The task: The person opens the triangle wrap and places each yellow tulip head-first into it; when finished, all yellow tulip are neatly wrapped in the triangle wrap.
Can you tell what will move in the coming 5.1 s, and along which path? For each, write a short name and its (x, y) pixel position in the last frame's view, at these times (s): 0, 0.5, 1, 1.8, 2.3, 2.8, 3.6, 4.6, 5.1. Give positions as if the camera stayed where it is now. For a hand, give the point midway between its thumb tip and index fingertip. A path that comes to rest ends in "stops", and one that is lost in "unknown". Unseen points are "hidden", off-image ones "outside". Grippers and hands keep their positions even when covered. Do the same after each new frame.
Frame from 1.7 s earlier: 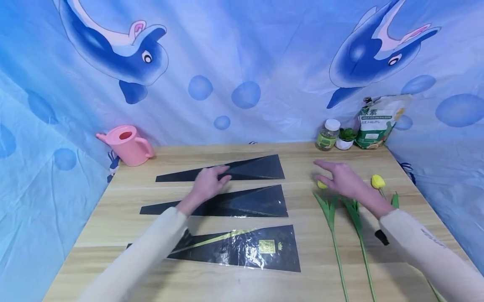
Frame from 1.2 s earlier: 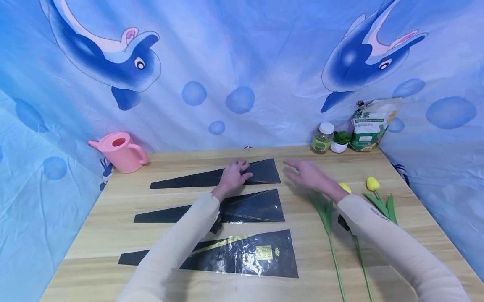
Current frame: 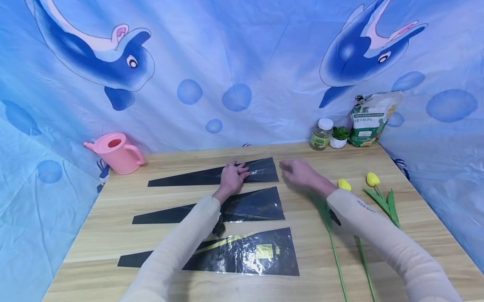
right hand: (277, 167) (276, 161) (271, 163) (270, 165) (271, 165) (271, 165) (274, 167) (333, 215) (328, 231)

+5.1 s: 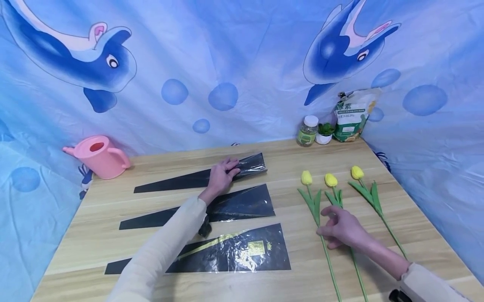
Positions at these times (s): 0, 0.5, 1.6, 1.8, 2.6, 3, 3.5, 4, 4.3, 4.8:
yellow tulip: (319, 226) (319, 225) (323, 161) (327, 151) (308, 145) (313, 145) (317, 146) (304, 149) (292, 152) (283, 154)
right hand: (317, 225) (316, 225) (319, 162) (323, 151) (307, 144) (310, 145) (314, 146) (302, 149) (289, 152) (279, 151)

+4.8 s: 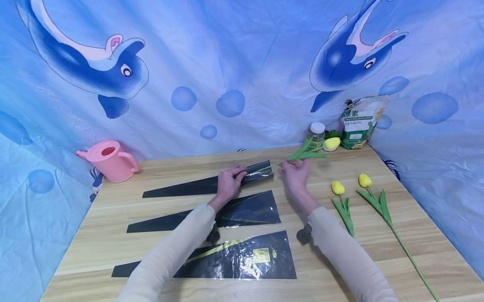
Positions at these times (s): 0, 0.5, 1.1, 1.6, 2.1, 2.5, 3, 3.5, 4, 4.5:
yellow tulip: (289, 160) (284, 160) (277, 163) (272, 165) (268, 168) (261, 170) (256, 173) (252, 175) stops
right hand: (285, 157) (287, 156) (286, 157) (287, 157) (286, 161) (280, 164) (276, 169) (276, 175) (281, 178) (296, 166)

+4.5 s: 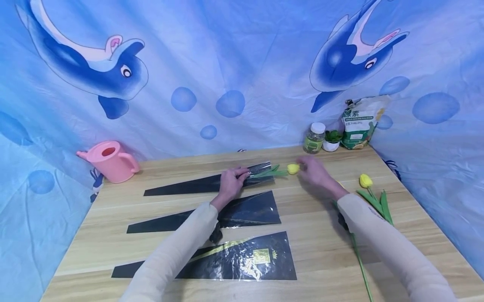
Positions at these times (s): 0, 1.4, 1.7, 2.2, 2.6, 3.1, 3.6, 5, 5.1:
black triangle wrap: (216, 184) (219, 182) (220, 182) (220, 182) (221, 182) (220, 181) (221, 179) stops
yellow tulip: (251, 177) (238, 178) (234, 179) (227, 181) (221, 181) (218, 180) stops
left hand: (245, 172) (249, 172) (249, 172) (249, 172) (250, 172) (249, 170) (250, 167) (250, 207) (252, 206)
right hand: (296, 167) (277, 171) (274, 171) (270, 173) (266, 171) (269, 165) (285, 162) (286, 194) (288, 193)

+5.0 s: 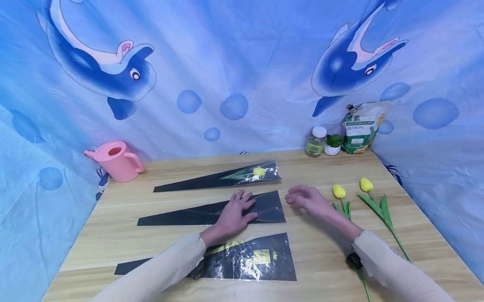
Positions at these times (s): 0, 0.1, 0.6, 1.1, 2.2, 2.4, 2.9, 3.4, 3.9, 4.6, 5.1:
right hand: (287, 196) (288, 195) (288, 195) (282, 196) (279, 198) (278, 198) (280, 198) (284, 186) (278, 187) (284, 185) (323, 189)

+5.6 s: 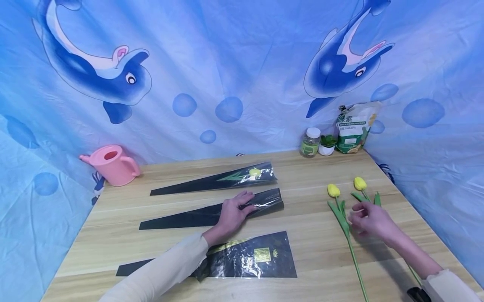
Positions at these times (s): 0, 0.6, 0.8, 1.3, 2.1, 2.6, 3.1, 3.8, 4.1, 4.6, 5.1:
yellow tulip: (348, 237) (348, 237) (348, 236) (348, 237) (340, 221) (348, 177) (341, 167) (329, 170) (337, 166) (324, 172) (312, 174)
right hand: (350, 217) (344, 233) (344, 234) (343, 233) (336, 218) (347, 176) (342, 167) (332, 168) (340, 165) (326, 171) (312, 173)

